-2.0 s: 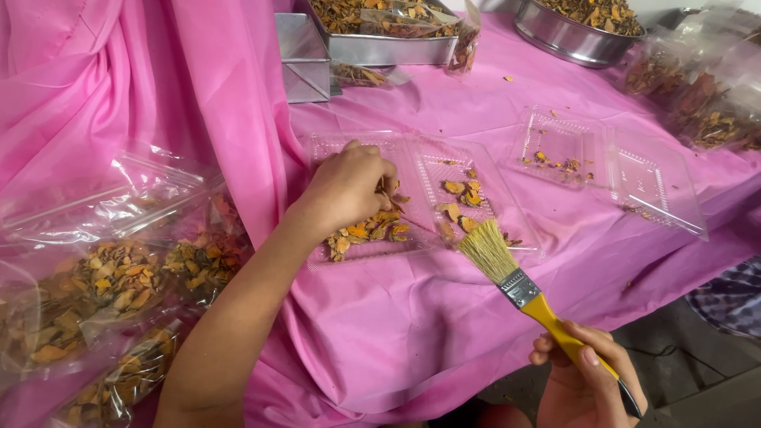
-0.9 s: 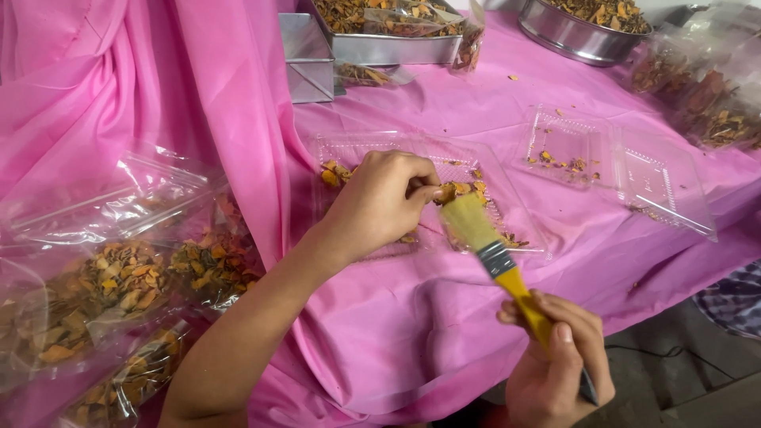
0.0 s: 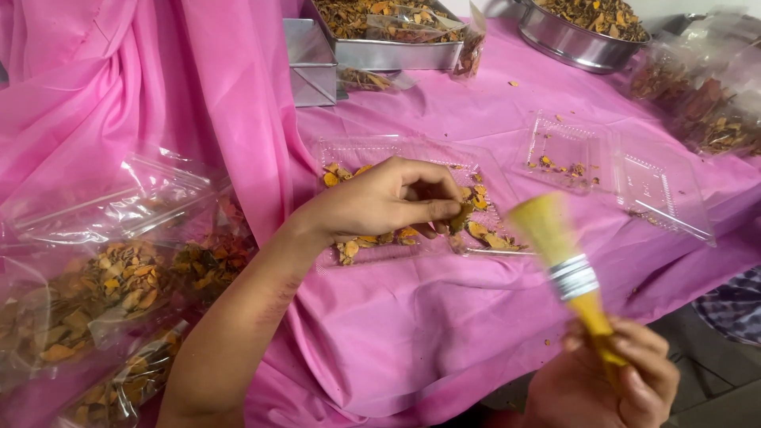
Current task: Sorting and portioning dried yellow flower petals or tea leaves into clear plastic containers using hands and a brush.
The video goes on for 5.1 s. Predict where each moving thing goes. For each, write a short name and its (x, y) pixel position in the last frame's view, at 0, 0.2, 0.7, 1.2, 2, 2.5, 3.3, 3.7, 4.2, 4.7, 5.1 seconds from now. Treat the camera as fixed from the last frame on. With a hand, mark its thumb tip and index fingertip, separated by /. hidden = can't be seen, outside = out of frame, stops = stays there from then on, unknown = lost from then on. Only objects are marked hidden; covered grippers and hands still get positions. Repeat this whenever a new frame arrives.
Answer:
yellow-handled paintbrush: (581, 297) (492, 333) (571, 329) (551, 329) (540, 335) (522, 280) (561, 287) (488, 332) (520, 338) stops
dried yellow-brown slice: (459, 215) (468, 209) (463, 195) hidden hidden hidden hidden hidden hidden hidden hidden
broad dried yellow slice: hidden hidden hidden hidden (372, 171) (417, 180) (465, 209) (459, 205) stops
left hand: (459, 213)/(465, 212) (463, 207)/(465, 205) (455, 206)/(465, 198) (403, 213)/(400, 212) (375, 171)/(382, 158) (418, 179)/(426, 176) (460, 204)/(474, 183) (450, 199)/(465, 174) (435, 219)/(444, 187) (382, 208)/(393, 207) (391, 197)/(394, 203)
right hand: (584, 372)/(604, 368) (575, 383)/(563, 371) (642, 393)/(613, 377) (621, 388)/(595, 373) (612, 390)/(582, 377) (560, 339)/(552, 317) (602, 369)/(579, 344) (556, 399)/(565, 361) (594, 392)/(575, 372) (583, 384)/(557, 367) (564, 380)/(555, 365)

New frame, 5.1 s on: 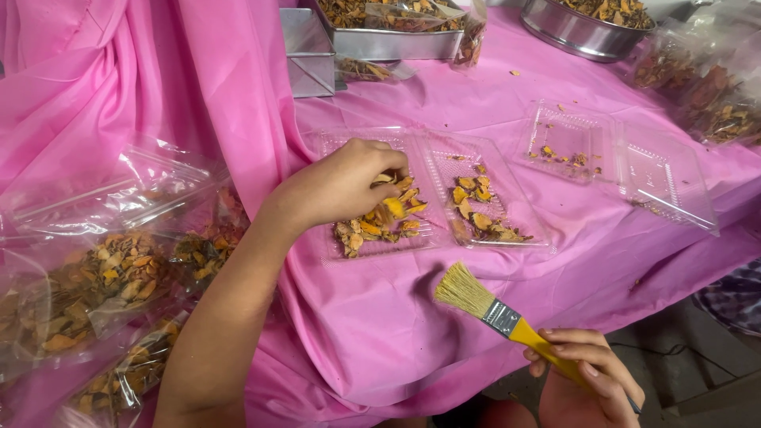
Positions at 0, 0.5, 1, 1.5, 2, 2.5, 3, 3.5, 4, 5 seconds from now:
yellow-handled paintbrush: (517, 328) (516, 323) (519, 290) (527, 297) (496, 257) (484, 290) (497, 288) (580, 290) (583, 311) (502, 277)
long dried yellow slices: (385, 178) (385, 177) (403, 186) (404, 178) (442, 180) (461, 200) (468, 189) (443, 170) hidden hidden
left hand: (391, 186)/(395, 192) (391, 186)/(406, 182) (402, 205)/(417, 193) (403, 189)/(423, 165) (439, 192)/(443, 180) (439, 196)/(452, 188) (453, 201)/(458, 185) (427, 182)/(436, 154) (428, 175)/(442, 181) (437, 202)/(465, 187)
right hand: (565, 368)/(556, 353) (587, 366)/(553, 352) (586, 346)/(555, 321) (593, 350)/(564, 328) (548, 320)/(529, 303) (568, 327)/(547, 313) (583, 332)/(560, 314) (640, 350)/(620, 326) (643, 363)/(620, 346) (554, 337)/(538, 320)

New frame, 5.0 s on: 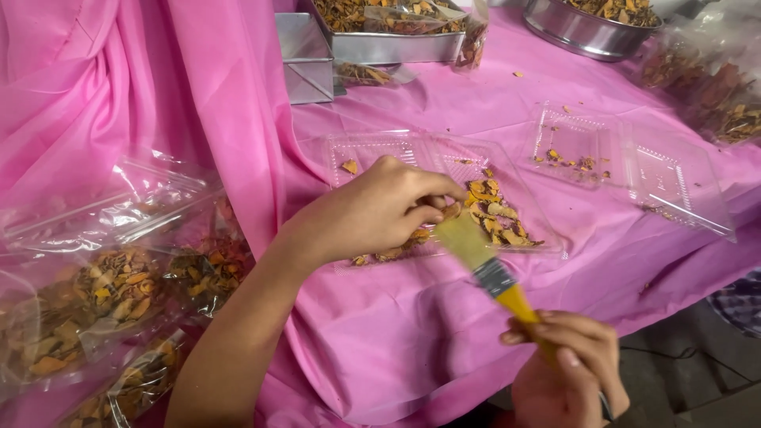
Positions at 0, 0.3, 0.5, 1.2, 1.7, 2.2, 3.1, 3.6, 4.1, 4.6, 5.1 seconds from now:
yellow-handled paintbrush: (507, 292) (511, 293) (532, 293) (563, 318) (565, 324) (551, 326) (540, 335) (536, 339) (524, 331) (482, 307) (516, 302)
dried tan slice: (453, 210) (462, 211) (463, 212) (473, 204) hidden hidden hidden hidden hidden hidden hidden
long dried orange-brown slice: hidden hidden hidden hidden hidden hidden hidden hidden (402, 208) (420, 214) (428, 214)
left hand: (437, 214)/(466, 197) (437, 209)/(471, 195) (444, 219)/(479, 201) (469, 213)/(498, 186) (369, 251)/(382, 251) (335, 257)/(395, 214) (346, 228)/(374, 233) (346, 243)/(372, 249) (368, 218)/(400, 223) (416, 225)/(436, 220) (421, 223)/(443, 222)
right hand: (563, 358)/(545, 338) (585, 362)/(566, 338) (600, 365)/(579, 341) (635, 382)/(611, 369) (625, 377)/(617, 364) (606, 367)/(589, 356) (589, 378)/(581, 363) (584, 379)/(576, 367) (588, 369)/(563, 356) (574, 365)/(544, 340) (587, 370)/(556, 345)

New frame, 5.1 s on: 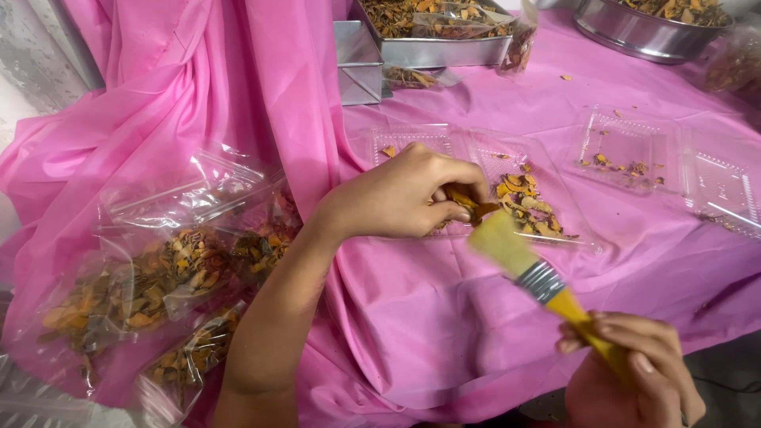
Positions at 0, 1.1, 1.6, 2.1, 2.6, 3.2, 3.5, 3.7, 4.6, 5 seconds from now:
yellow-handled paintbrush: (556, 296) (637, 326) (594, 316) (549, 230) (570, 240) (546, 257) (581, 266) (552, 275) (578, 258) (631, 276)
bright orange dried slice: hidden hidden (442, 186) (477, 167) (486, 153) (494, 165) (507, 173) (505, 176) (527, 173) (518, 192)
left hand: (464, 214)/(486, 214) (476, 166)/(492, 157) (441, 207)/(443, 201) (470, 163)/(474, 161) (480, 164)/(472, 164) (492, 181)/(499, 168) (503, 171)/(514, 165) (511, 175)/(522, 163) (529, 181)/(540, 170) (513, 185)/(531, 179)
right hand: (629, 366)/(597, 341) (718, 393)/(677, 364) (667, 368)/(634, 352) (594, 303)/(576, 275) (615, 312)/(589, 286) (626, 330)/(606, 310) (659, 348)/(637, 322) (645, 345)/(612, 321) (642, 330)/(647, 327) (703, 349)/(671, 332)

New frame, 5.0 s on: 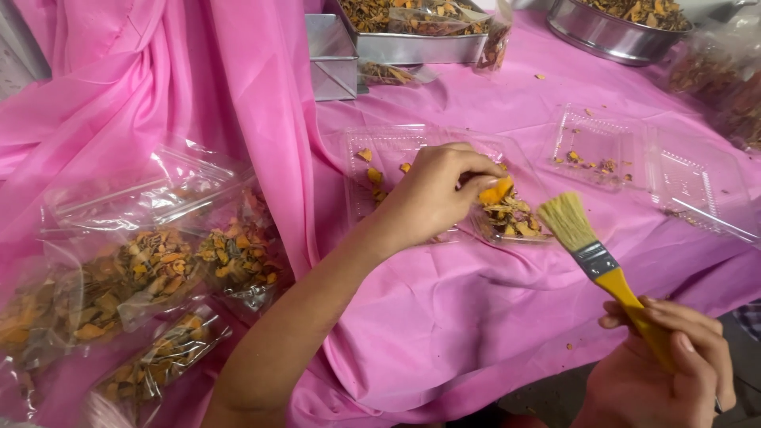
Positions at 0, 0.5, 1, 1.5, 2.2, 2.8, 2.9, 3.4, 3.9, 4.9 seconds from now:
yellow-handled paintbrush: (606, 275) (594, 301) (590, 305) (588, 303) (558, 289) (528, 229) (497, 245) (517, 253) (588, 263) (578, 303)
bright orange dried slice: (496, 190) (507, 226) stops
pinch of dried brown slices: hidden hidden (405, 213) (399, 210) (407, 206) (439, 175) (436, 178) (458, 179) (489, 179) hidden
left hand: (491, 184)/(509, 177) (468, 198)/(496, 204) (397, 241)/(413, 229) (392, 234)/(405, 218) (396, 223)/(411, 214) (434, 181)/(448, 182) (428, 177)/(449, 186) (453, 185)/(472, 171) (485, 184)/(483, 194) (444, 230)/(439, 229)
right hand: (676, 346)/(646, 330) (669, 360)/(640, 347) (662, 362)/(636, 349) (661, 361)/(635, 345) (639, 342)/(605, 331) (588, 293)/(568, 276) (569, 297)/(542, 280) (588, 314)/(560, 295) (644, 337)/(621, 313) (642, 369)/(617, 347)

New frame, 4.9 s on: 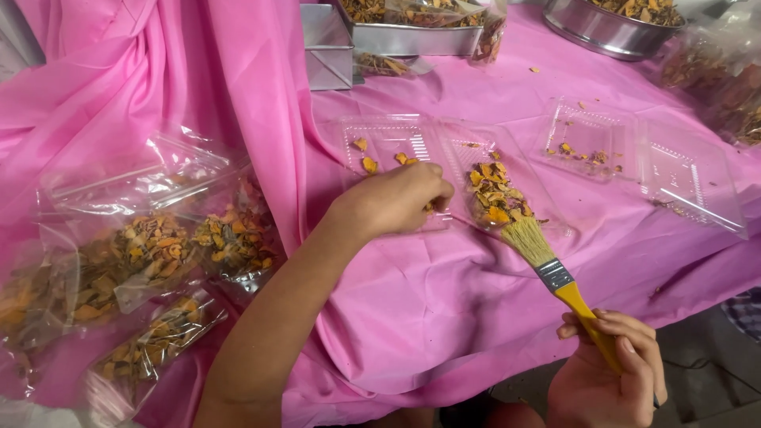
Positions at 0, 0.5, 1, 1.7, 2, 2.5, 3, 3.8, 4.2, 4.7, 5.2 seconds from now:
yellow-handled paintbrush: (564, 288) (562, 292) (557, 292) (551, 291) (506, 243) (463, 260) (599, 245) (587, 292) (563, 280) (497, 250) (504, 259)
pinch of thin dried yellow slices: hidden (401, 177) (399, 187) (424, 171) (430, 172) (442, 171) (448, 175) hidden hidden hidden hidden
small dried yellow-brown slice: hidden hidden hidden hidden hidden hidden hidden hidden (391, 186) (425, 200) (432, 191)
left hand: (435, 218)/(430, 217) (389, 186)/(423, 181) (395, 215)/(398, 196) (413, 177)/(415, 181) (415, 174)/(416, 183) (422, 175)/(414, 182) (433, 179)/(430, 188) (371, 210)/(383, 204) (393, 196)/(400, 201) (405, 179)/(424, 192) (410, 182)/(426, 186)
right hand: (623, 349)/(599, 330) (621, 350)/(597, 334) (620, 352)/(592, 337) (614, 351)/(585, 336) (549, 305)/(530, 287) (533, 309)/(511, 293) (640, 313)/(626, 293) (641, 348)/(619, 330) (627, 342)/(599, 324) (550, 315)/(526, 298) (557, 325)/(548, 312)

